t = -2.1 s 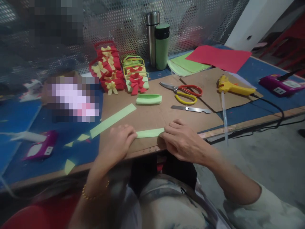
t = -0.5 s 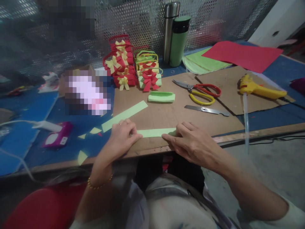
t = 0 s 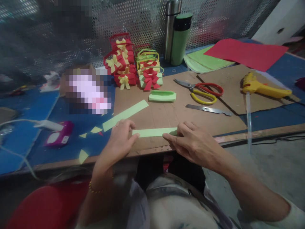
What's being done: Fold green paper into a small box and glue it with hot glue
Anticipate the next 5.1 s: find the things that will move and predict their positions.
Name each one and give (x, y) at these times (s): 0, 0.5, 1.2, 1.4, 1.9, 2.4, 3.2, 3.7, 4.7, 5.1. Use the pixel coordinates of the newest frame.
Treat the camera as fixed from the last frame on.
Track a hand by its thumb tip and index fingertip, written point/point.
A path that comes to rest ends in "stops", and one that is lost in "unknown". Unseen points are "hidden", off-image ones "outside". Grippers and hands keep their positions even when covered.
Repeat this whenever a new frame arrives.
light green paper strip: (155, 132) (156, 132) (156, 132) (157, 132) (157, 132) (161, 131) stops
left hand: (135, 133)/(134, 131) (141, 140)/(150, 132) (148, 146)/(160, 133) (147, 147)/(160, 133) (127, 148)/(135, 134) (151, 144)/(157, 128) (169, 152)/(168, 133) (163, 145)/(162, 133) (145, 126)/(144, 133) (147, 125)/(145, 132)
right hand: (173, 142)/(164, 137) (173, 142)/(164, 137) (173, 142)/(168, 138) (174, 141)/(170, 139) (175, 142)/(169, 138) (169, 147)/(168, 136) (196, 139)/(196, 138) (181, 136)/(180, 138) (178, 127)/(178, 132) (176, 126)/(177, 129)

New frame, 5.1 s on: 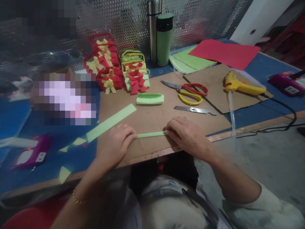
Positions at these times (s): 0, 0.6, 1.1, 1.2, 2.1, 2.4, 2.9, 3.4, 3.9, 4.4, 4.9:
light green paper strip: (149, 135) (150, 134) (145, 135) (145, 135) (148, 134) (147, 135) (159, 132) (147, 134) (144, 135) (152, 134) (155, 133)
left hand: (136, 133)/(134, 140) (135, 133)/(134, 138) (126, 134)/(126, 136) (125, 135)/(126, 137) (132, 142)/(149, 132) (135, 142)/(155, 130) (132, 140)/(153, 131) (132, 143)/(149, 132) (105, 150)/(115, 139) (154, 158)/(151, 134) (156, 158)/(152, 134)
right hand: (166, 130)/(167, 133) (167, 129)/(167, 132) (166, 130)/(167, 133) (166, 129)/(167, 132) (171, 126)/(169, 128) (160, 143)/(160, 139) (179, 141)/(177, 133) (154, 157)/(156, 132) (156, 156)/(155, 134) (156, 159)/(158, 134) (179, 146)/(177, 131)

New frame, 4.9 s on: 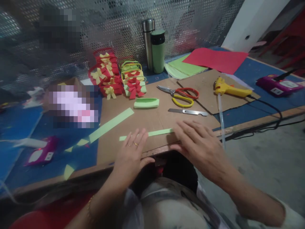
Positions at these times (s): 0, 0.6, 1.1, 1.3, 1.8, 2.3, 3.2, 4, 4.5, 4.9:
light green paper strip: (151, 134) (151, 133) (151, 136) (149, 136) (152, 135) (146, 135) hidden (152, 126) (155, 127) (157, 126)
yellow hot glue gun: (230, 89) (230, 89) (230, 89) (230, 89) (230, 89) (230, 89) (221, 83) (234, 99) (217, 114) (199, 120)
left hand: (153, 158)/(149, 134) (147, 134)/(146, 139) (145, 135)/(141, 143) (136, 139)/(131, 149) (146, 136)/(146, 141) (136, 140)/(134, 147) unknown
right hand: (171, 144)/(169, 131) (161, 130)/(161, 135) (165, 132)/(164, 137) (168, 132)/(173, 140) (163, 134)/(164, 139) (177, 123)/(180, 130) (224, 90)/(221, 82) (235, 102)/(216, 104) (226, 120)/(204, 124) (204, 126)/(198, 135)

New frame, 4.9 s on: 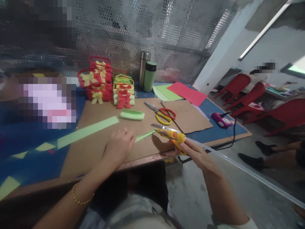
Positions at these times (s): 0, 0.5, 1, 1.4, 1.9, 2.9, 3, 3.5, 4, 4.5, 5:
yellow hot glue gun: (175, 137) (172, 137) (174, 136) (173, 135) (174, 136) (172, 135) (171, 136) (169, 139) (161, 142) (157, 144) (149, 147)
left hand: (132, 137)/(130, 141) (132, 137)/(131, 141) (132, 137)/(131, 140) (132, 137)/(131, 140) (132, 137)/(131, 140) (132, 137)/(131, 139) (132, 137)/(131, 139) (132, 137)/(131, 139) (129, 139)/(129, 141) (117, 145)/(116, 150) (115, 147)/(116, 151)
right hand: (178, 143)/(173, 151) (175, 141)/(173, 150) (177, 141)/(172, 147) (176, 140)/(171, 145) (177, 141)/(174, 148) (175, 140)/(172, 149) (175, 141)/(172, 150) (174, 144)/(170, 149) (167, 148)/(163, 153) (163, 150)/(162, 157) (155, 153)/(155, 161)

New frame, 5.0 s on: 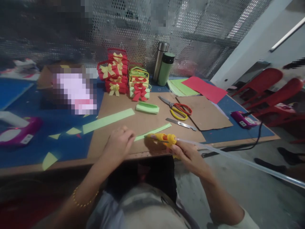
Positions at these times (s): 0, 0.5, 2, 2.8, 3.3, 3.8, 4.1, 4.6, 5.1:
light green paper strip: (150, 133) (149, 134) (150, 134) (152, 133) (146, 134) (159, 128) (162, 126) (167, 125) (161, 127)
yellow hot glue gun: (165, 139) (157, 140) (150, 147) (164, 146) (185, 135) (197, 134) (202, 134) (212, 119) (213, 119)
left hand: (131, 137)/(132, 140) (122, 141)/(124, 143) (120, 142)/(129, 142) (121, 143)/(130, 142) (125, 139)/(129, 142) (134, 138)/(137, 144) (137, 137)/(144, 139) (140, 138)/(154, 131) (137, 131)/(155, 125)
right hand: (171, 145)/(170, 153) (163, 147)/(164, 156) (155, 153)/(157, 161) (169, 154)/(166, 160) (188, 143)/(179, 149) (202, 142)/(190, 147) (207, 142)/(193, 147) (216, 124)/(208, 125) (219, 120)/(211, 110)

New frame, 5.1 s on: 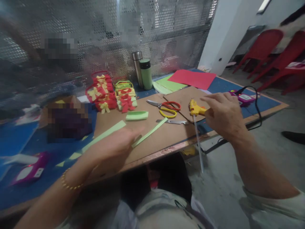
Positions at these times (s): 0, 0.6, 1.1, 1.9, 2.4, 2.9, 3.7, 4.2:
light green paper strip: (151, 132) (141, 126) (146, 127) (154, 128) (157, 127) (156, 128) (142, 126) (146, 123)
left hand: (128, 143)/(144, 132) (119, 138)/(129, 138) (139, 127)/(145, 129) unknown
right hand: (204, 110)/(194, 103) (159, 122)/(154, 125) (155, 129)/(154, 130) (166, 124)/(157, 127) (167, 124)/(165, 127) (166, 126)/(163, 130) (161, 128)/(157, 131) (175, 124)/(167, 125)

